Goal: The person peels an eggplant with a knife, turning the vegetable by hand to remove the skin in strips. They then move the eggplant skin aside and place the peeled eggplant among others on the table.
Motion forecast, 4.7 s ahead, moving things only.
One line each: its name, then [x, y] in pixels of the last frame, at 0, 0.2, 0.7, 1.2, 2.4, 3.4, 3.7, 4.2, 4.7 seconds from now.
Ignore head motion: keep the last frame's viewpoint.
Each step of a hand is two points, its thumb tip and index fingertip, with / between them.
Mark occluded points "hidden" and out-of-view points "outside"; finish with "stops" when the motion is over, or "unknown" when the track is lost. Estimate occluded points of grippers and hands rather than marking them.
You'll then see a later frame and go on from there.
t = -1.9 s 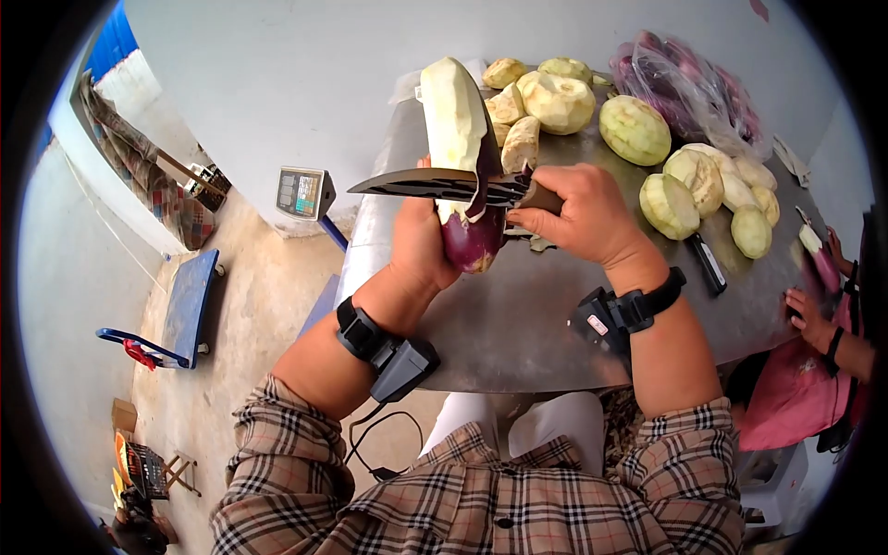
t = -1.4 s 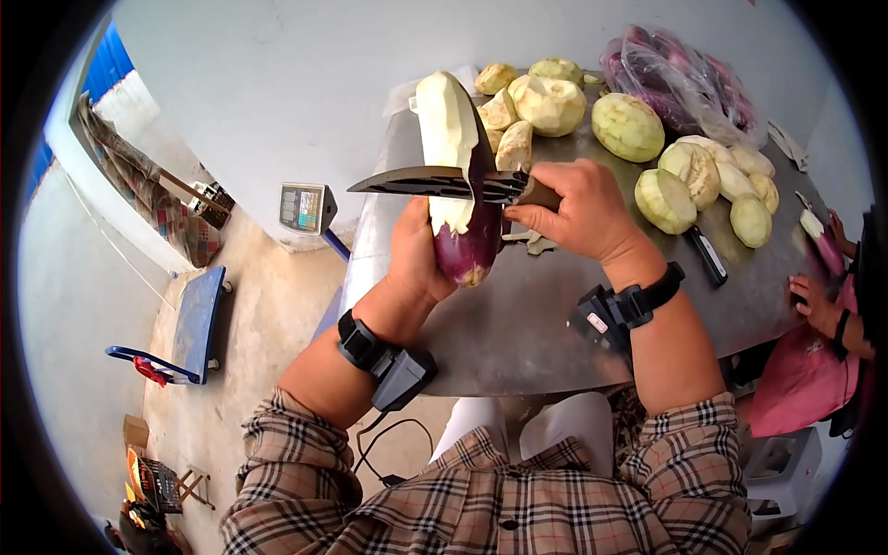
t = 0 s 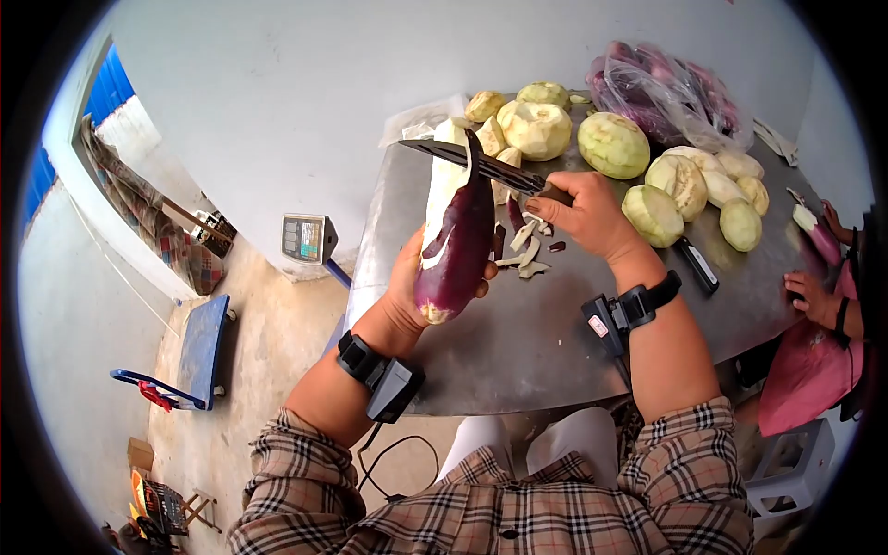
long purple eggplant, partly peeled: [457, 226] [456, 228] [458, 231] [448, 219] [409, 196] [419, 195] [426, 196] [441, 205] [449, 207]
large knife with dark blade and wooden handle: [488, 166] [494, 163] [525, 148] [529, 148] [414, 259] [437, 229] [447, 218] [436, 228] [452, 215]
left hand: [435, 213]/[484, 210] [435, 217]/[486, 215] [439, 222]/[485, 221] [415, 206]/[464, 205] [378, 207]/[422, 194] [385, 205]/[430, 197] [405, 206]/[438, 194] [407, 204]/[452, 203] [415, 206]/[468, 211]
right hand: [525, 204]/[545, 203] [530, 203]/[546, 205] [551, 185]/[572, 209] [553, 186]/[576, 189] [455, 280]/[490, 262] [477, 254]/[513, 232] [489, 245]/[524, 224] [478, 252]/[518, 231] [493, 242]/[530, 227]

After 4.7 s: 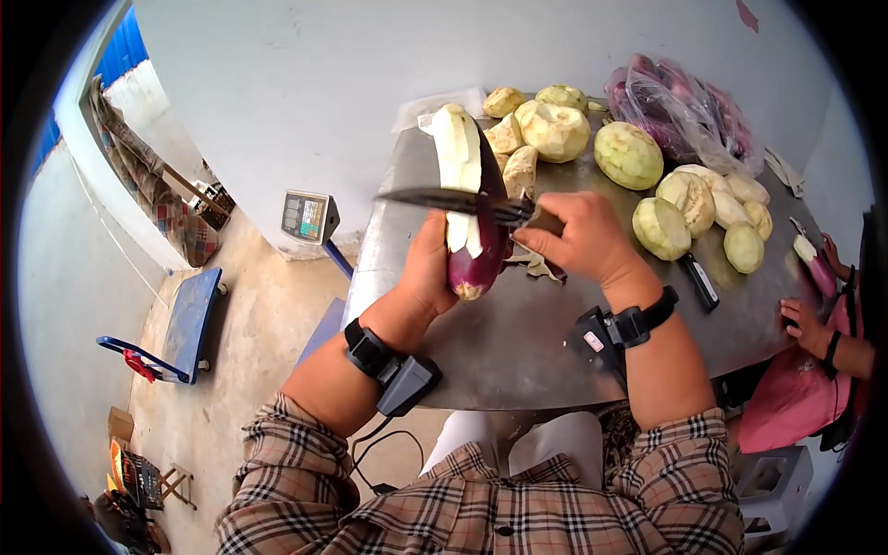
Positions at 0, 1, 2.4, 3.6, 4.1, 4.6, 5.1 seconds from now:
long purple eggplant, partly peeled: [469, 197] [471, 197] [477, 202] [477, 228] [479, 232] [494, 245] [485, 240]
large knife with dark blade and wooden handle: [473, 205] [472, 202] [474, 202] [475, 199] [495, 181] [490, 180] [539, 142]
left hand: [435, 193]/[487, 203] [439, 194]/[484, 201] [437, 200]/[483, 207] [439, 196]/[488, 209] [440, 190]/[497, 217] [461, 196]/[514, 238] [446, 200]/[511, 232]
right hand: [513, 237]/[549, 226] [515, 240]/[547, 226] [514, 236]/[551, 227] [513, 231]/[551, 226] [530, 218]/[561, 217] [531, 219]/[561, 219] [561, 186]/[589, 194]

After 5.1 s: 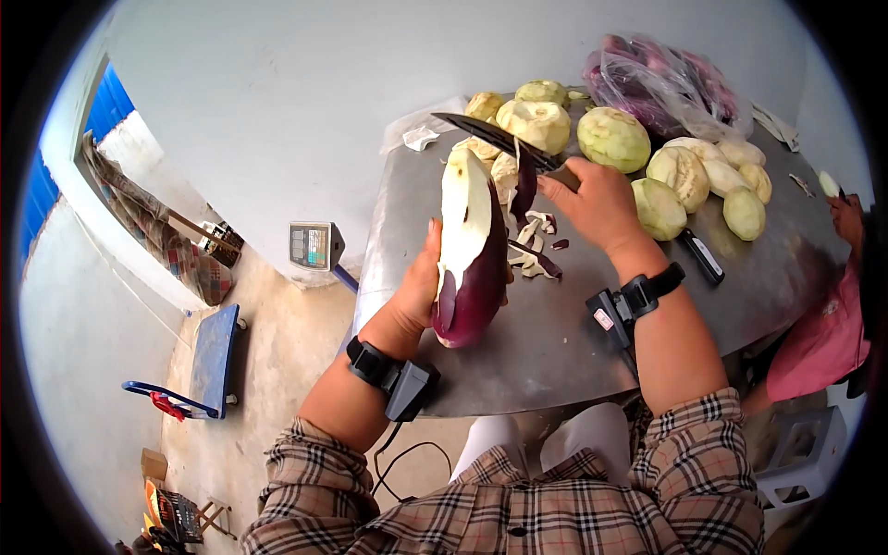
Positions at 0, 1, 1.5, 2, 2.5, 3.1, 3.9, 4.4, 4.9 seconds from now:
long purple eggplant, partly peeled: [470, 248] [460, 237] [475, 242] [476, 242] [474, 242] [496, 251] [483, 245] [491, 250] [476, 244]
large knife with dark blade and wooden handle: [511, 144] [485, 159] [468, 195] [460, 216] [505, 150] [500, 153] [506, 158] [508, 171] [513, 167]
left hand: [426, 216]/[496, 237] [405, 212]/[479, 206] [432, 210]/[480, 213] [445, 221]/[482, 222] [429, 212]/[476, 216] [472, 221]/[505, 240] [444, 210]/[490, 219] [449, 213]/[495, 223] [438, 215]/[480, 222]
right hand: [538, 184]/[570, 187] [520, 197]/[555, 188] [504, 230]/[540, 223] [498, 239]/[539, 226] [529, 187]/[573, 194] [542, 188]/[561, 176] [551, 188]/[569, 177] [549, 200]/[565, 186] [557, 195]/[574, 180]

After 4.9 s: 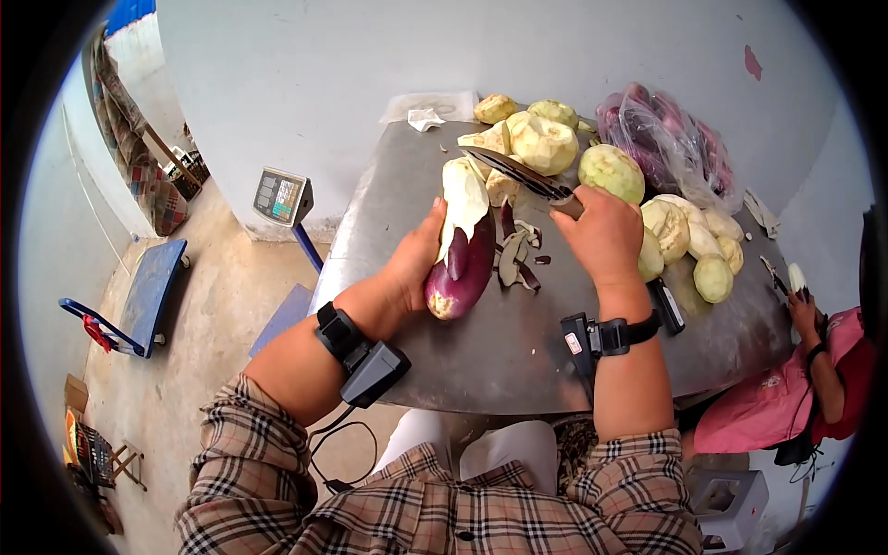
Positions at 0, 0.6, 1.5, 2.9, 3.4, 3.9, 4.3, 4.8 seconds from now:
long purple eggplant, partly peeled: [463, 239] [463, 240] [447, 204] [466, 196] [438, 182] [446, 173] stops
large knife with dark blade and wooden handle: [524, 175] [529, 176] [479, 176] [497, 158] [456, 203] [448, 220] [457, 213] [458, 212]
left hand: [436, 199]/[473, 218] [440, 198]/[476, 214] [431, 193]/[459, 190] [464, 214]/[473, 190] [448, 207]/[464, 189] [467, 242]/[453, 163] [464, 237]/[465, 174] [457, 237]/[473, 190]
right hand: [558, 214]/[578, 205] [554, 216]/[579, 217] [501, 236]/[524, 238] [502, 227]/[514, 222] [487, 248]/[509, 230] [482, 256]/[511, 258] [490, 248]/[520, 235] [493, 245]/[523, 226]

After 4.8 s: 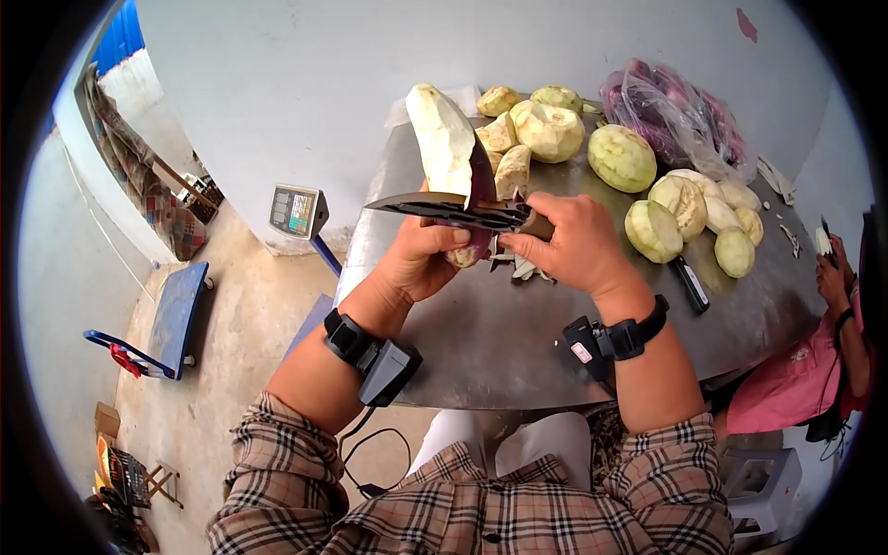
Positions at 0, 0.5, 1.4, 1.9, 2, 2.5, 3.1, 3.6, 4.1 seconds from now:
long purple eggplant, partly peeled: [452, 172] [455, 176] [476, 195] [468, 200] [468, 200] [417, 179] [437, 189] [461, 199] [458, 189]
large knife with dark blade and wooden handle: [463, 211] [486, 187] [486, 189] [525, 148] [537, 140] [546, 138] [534, 144] [504, 167] [464, 207]
left hand: [464, 237]/[476, 187] [456, 236]/[474, 180] [482, 249]/[487, 197] [452, 255]/[492, 203] [452, 255]/[492, 203] [424, 206]/[447, 166] [438, 204]/[471, 178] [462, 213]/[476, 190] [474, 227]/[474, 180]
right hand: [502, 241]/[532, 218] [518, 223]/[548, 206] [519, 221]/[545, 200] [550, 193]/[583, 197] [556, 183]/[587, 191] [567, 180]/[601, 182] [554, 188]/[586, 191] [528, 212]/[550, 209] [501, 243]/[524, 239]

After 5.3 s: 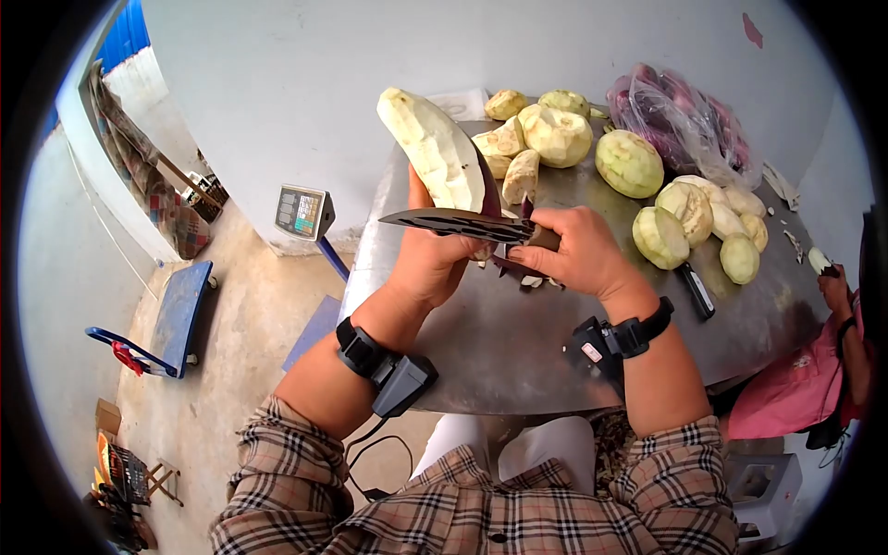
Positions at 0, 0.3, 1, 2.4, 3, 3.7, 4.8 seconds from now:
long purple eggplant, partly peeled: [444, 169] [444, 172] [467, 182] [469, 184] [469, 190] [482, 197] [492, 229]
large knife with dark blade and wooden handle: [472, 226] [477, 218] [474, 218] [488, 203] [482, 209] [504, 194] [486, 206]
left hand: [493, 236]/[446, 148] [488, 230]/[459, 163] [487, 236]/[485, 186] [481, 244]/[488, 188] [502, 249]/[505, 201] [493, 255]/[500, 201] [508, 255]/[515, 229]
right hand: [512, 256]/[538, 244] [514, 250]/[540, 233] [513, 246]/[549, 231] [525, 239]/[551, 219] [520, 242]/[554, 225] [537, 227]/[565, 209] [524, 239]/[558, 223]

